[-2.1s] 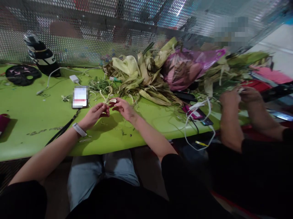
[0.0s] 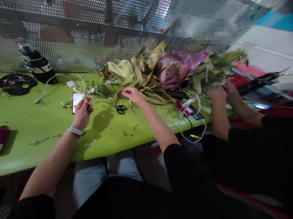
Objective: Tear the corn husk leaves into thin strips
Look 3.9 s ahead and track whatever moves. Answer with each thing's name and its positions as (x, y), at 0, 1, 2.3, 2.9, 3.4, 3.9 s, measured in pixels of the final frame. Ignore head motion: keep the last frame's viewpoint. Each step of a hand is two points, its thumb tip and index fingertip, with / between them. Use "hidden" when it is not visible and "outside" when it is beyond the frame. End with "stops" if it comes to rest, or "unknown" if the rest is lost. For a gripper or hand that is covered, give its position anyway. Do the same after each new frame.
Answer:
small pale corn husk bundle: (85, 96) (92, 94) (110, 97) (112, 98) (107, 97) (107, 95)
thin corn husk strip: hidden (133, 93) (118, 97) (119, 96) (116, 98) (114, 100)
left hand: (89, 98)/(90, 100) (95, 100)/(96, 102) (112, 100)/(114, 102) (115, 103)/(116, 106) (111, 102)/(110, 105) (112, 103)/(112, 105)
right hand: (123, 93)/(122, 93) (135, 93)/(135, 94) (116, 104)/(117, 101) (118, 101)/(119, 102) (114, 106)/(114, 106) (112, 110)/(113, 111)

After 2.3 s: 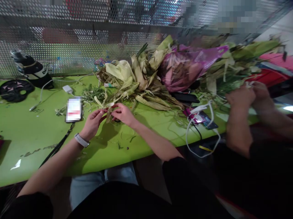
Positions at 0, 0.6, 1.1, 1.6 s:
thin corn husk strip: (113, 106) (113, 106) (109, 107) (107, 109)
right hand: (110, 114)/(111, 109) (112, 111)/(113, 111) (106, 116)/(108, 115) (105, 121)/(107, 122)

